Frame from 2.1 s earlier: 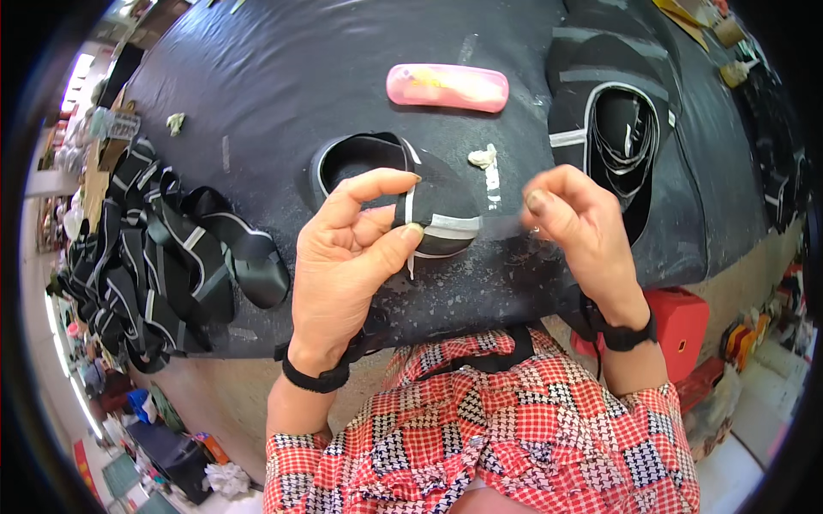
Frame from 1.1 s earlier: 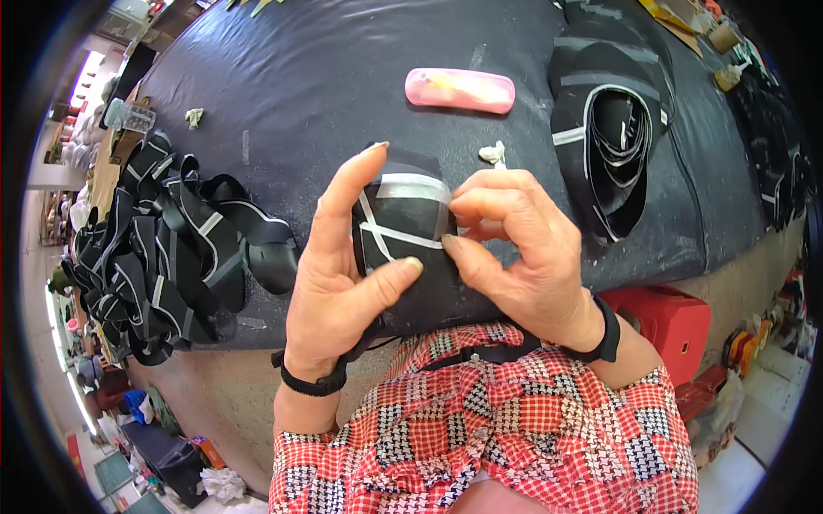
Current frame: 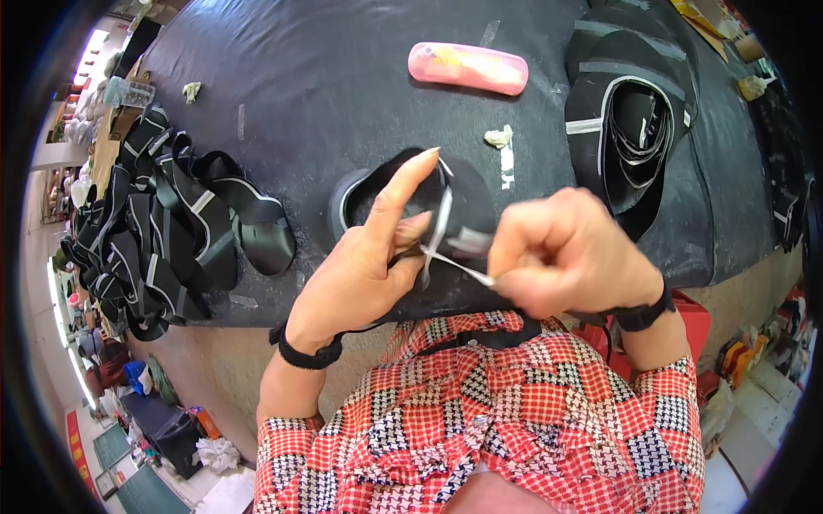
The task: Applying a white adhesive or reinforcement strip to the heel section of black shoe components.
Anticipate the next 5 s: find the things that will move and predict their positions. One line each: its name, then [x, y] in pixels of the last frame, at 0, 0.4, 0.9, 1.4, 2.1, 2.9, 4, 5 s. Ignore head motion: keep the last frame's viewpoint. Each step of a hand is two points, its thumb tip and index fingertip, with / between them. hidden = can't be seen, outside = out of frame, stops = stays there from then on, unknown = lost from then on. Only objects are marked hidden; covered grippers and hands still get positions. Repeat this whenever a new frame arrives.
black shoe upper with white trim: [437, 212] [420, 224] [412, 202] [404, 206] [394, 249] [420, 243] [426, 225] [440, 226]
left hand: [412, 267]/[418, 160] [404, 292]/[409, 201] [407, 251]/[372, 177] [419, 271]/[403, 202] [390, 278]/[389, 221] [420, 288]/[427, 251] [429, 264]/[425, 244] [450, 281]/[460, 261]
right hand: [508, 284]/[513, 283] [493, 278]/[497, 272] [451, 319]/[443, 313] [452, 270]/[421, 260] [456, 306]/[424, 271] [453, 225]/[454, 217] [474, 251]/[492, 209] [484, 195]/[470, 184]

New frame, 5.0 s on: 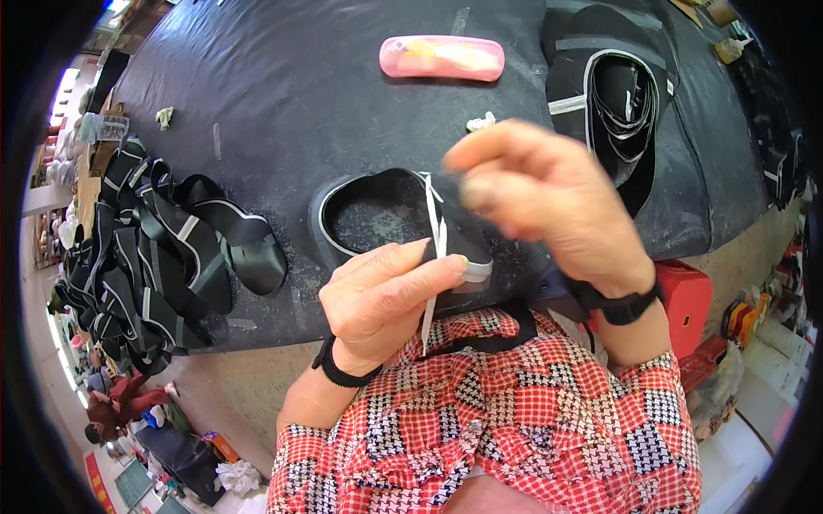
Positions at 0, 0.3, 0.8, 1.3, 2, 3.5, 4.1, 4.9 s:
black shoe upper with white trim: [431, 225] [420, 214] [407, 168] [386, 165] [376, 163] [387, 208] [402, 235] [390, 257]
left hand: [448, 281]/[457, 259] [423, 255]/[420, 230] [409, 210]/[420, 191] [395, 205]/[406, 186] [386, 165]/[397, 160] [397, 257]/[368, 196] [391, 277]/[355, 206] [378, 313]/[340, 230]
right hand: [474, 187]/[457, 176] [440, 192]/[435, 194] [440, 250]/[433, 236] [422, 238]/[432, 233] [412, 238]/[413, 227] [399, 208]/[400, 210] [410, 163]/[430, 166] [404, 262]/[406, 259]

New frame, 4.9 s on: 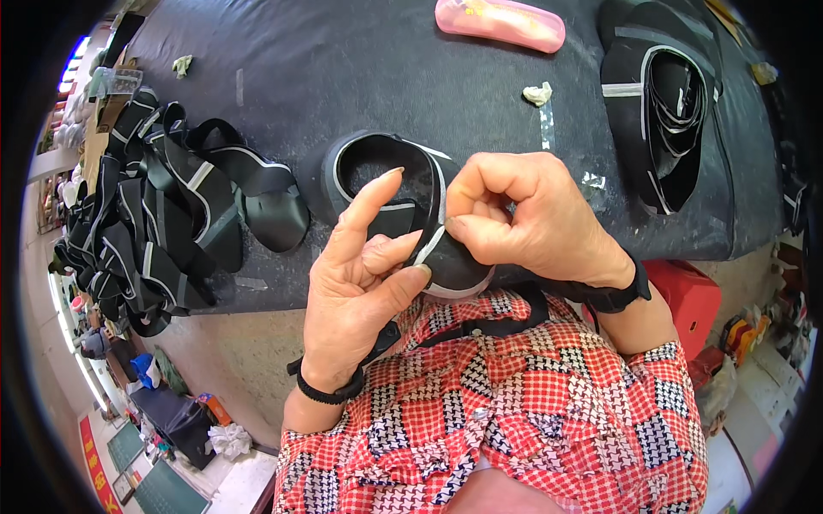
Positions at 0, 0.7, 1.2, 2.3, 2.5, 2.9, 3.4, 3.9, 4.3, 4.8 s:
black shoe upper with white trim: [431, 218] [433, 244] [647, 111] [649, 74] [643, 82] [654, 62] [654, 38] stops
stack of nested black shoe uppers: [666, 113] [666, 113] [649, 139] [676, 125] [661, 127] [663, 107] [668, 94] stops
black shoe upper with white trim: [267, 193] [267, 193] [267, 193] [267, 193] [267, 193] [267, 193] [264, 185] [278, 149] [451, 117] [472, 130]
left hand: [423, 277]/[386, 180] [429, 311]/[393, 217] [625, 258]/[637, 240] [665, 215]/[678, 197] [560, 215]/[577, 150] [300, 196]/[269, 134] [244, 187]/[250, 152] [197, 144]/[200, 113] [352, 183]/[352, 136] [484, 276]/[451, 182]
right hand: [461, 222]/[463, 218] [454, 170]/[438, 192] [706, 186]/[698, 149] [687, 240]/[686, 217] [664, 256]/[673, 185] [648, 213]/[694, 193] [587, 301]/[599, 246] [449, 327]/[484, 183] [569, 148]/[550, 109] [529, 218]/[523, 192]

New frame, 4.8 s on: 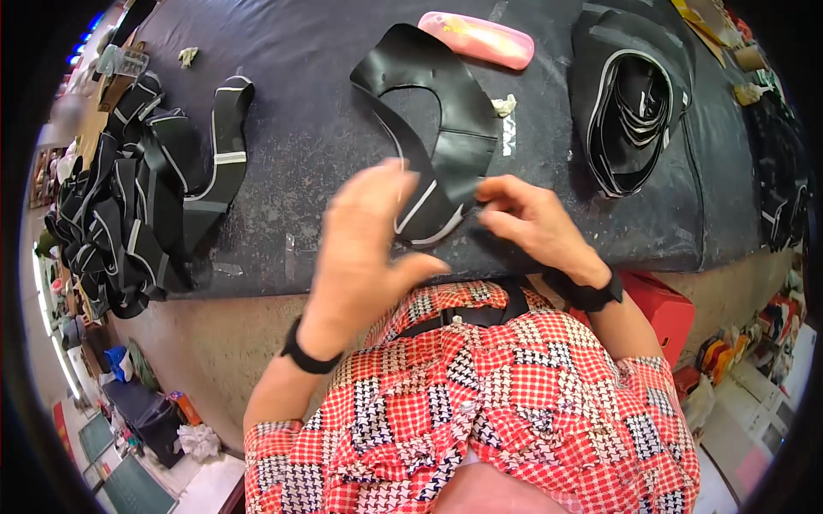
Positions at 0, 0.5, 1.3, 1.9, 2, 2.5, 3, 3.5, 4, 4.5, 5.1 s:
black shoe upper with white trim: [437, 135] [341, 106] [354, 147] [345, 158] [352, 155] [377, 169] [388, 158] [396, 157] [402, 167] [415, 154] [389, 132]
left hand: [438, 265]/[408, 174] [282, 199]/[326, 154] [327, 248]/[364, 227] [371, 221]/[381, 201] [376, 222]/[386, 198] [401, 254]/[402, 239] [421, 191]/[437, 203] [400, 195]/[424, 190] [402, 205]/[428, 217] [450, 178]/[461, 185] [347, 107]/[415, 125]
right hand: [486, 217]/[483, 194] [484, 222]/[462, 180] [405, 157]/[411, 169] [438, 186]/[429, 159] [437, 188]/[427, 164] [449, 233]/[441, 217] [457, 167]/[466, 155] [468, 191]/[455, 166] [466, 223]/[481, 214] [477, 295]/[478, 281] [456, 144]/[448, 148]

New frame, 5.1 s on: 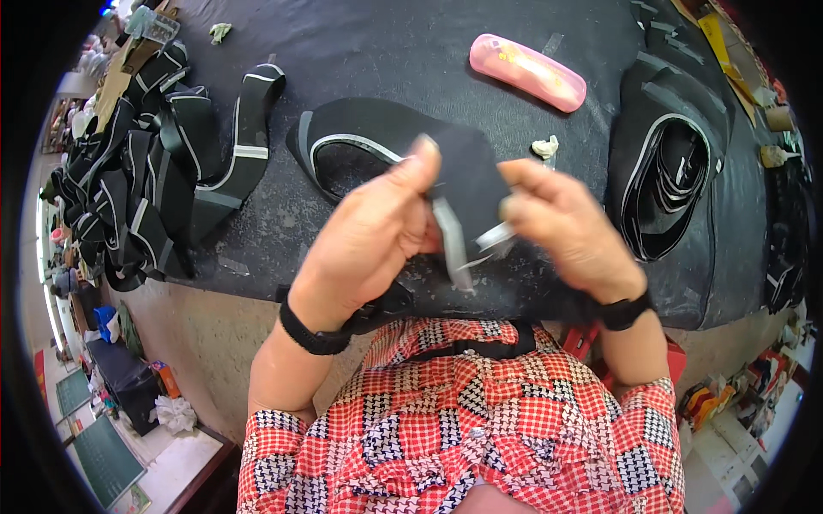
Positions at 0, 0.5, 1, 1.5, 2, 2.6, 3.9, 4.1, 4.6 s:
black shoe upper with white trim: [431, 167] [371, 220] [389, 230] [414, 270] [416, 260] [369, 263] [353, 213] stops
left hand: [396, 139]/[463, 169] [368, 227]/[385, 188] [359, 249]/[383, 187] [401, 281]/[416, 239] [432, 277]/[426, 235] [389, 338]/[393, 309] [368, 284]/[374, 274] [369, 278]/[373, 267] [371, 275]/[376, 266]
right hand: [502, 197]/[488, 192] [467, 172]/[476, 164] [445, 253]/[450, 233] [494, 266]/[489, 264] [467, 258]/[457, 265] [446, 244]/[448, 254] [397, 280]/[395, 269] [403, 276]/[411, 267] [401, 277]/[399, 277]

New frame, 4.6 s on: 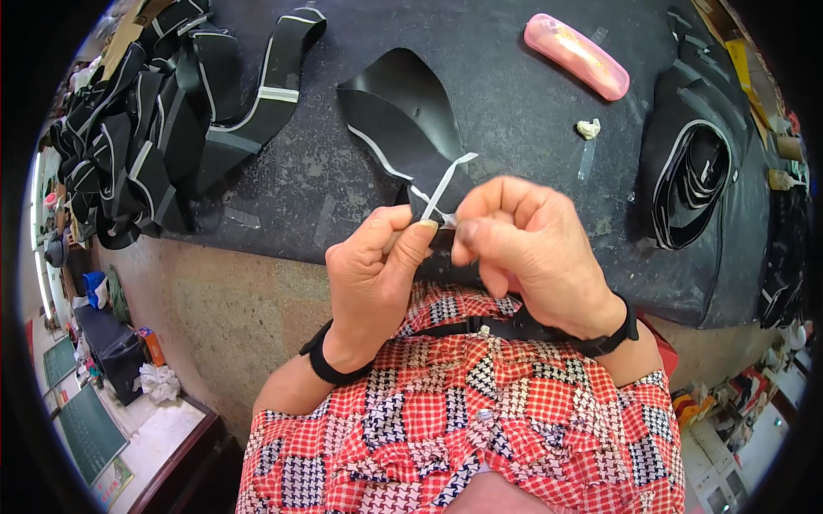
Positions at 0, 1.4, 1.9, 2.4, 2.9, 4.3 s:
black shoe upper with white trim: [414, 154] [450, 141] [429, 143] [425, 133] [407, 126] [405, 170]
left hand: [421, 227]/[426, 218] [459, 239]/[475, 231] [437, 205]/[441, 190] [432, 159]/[427, 174] [419, 148]/[417, 164] [409, 272]/[376, 214]
right hand: [471, 226]/[464, 228] [499, 210]/[483, 188] [464, 227]/[460, 213] [449, 244]/[444, 219] [425, 234]/[421, 210] [409, 224]/[408, 218]

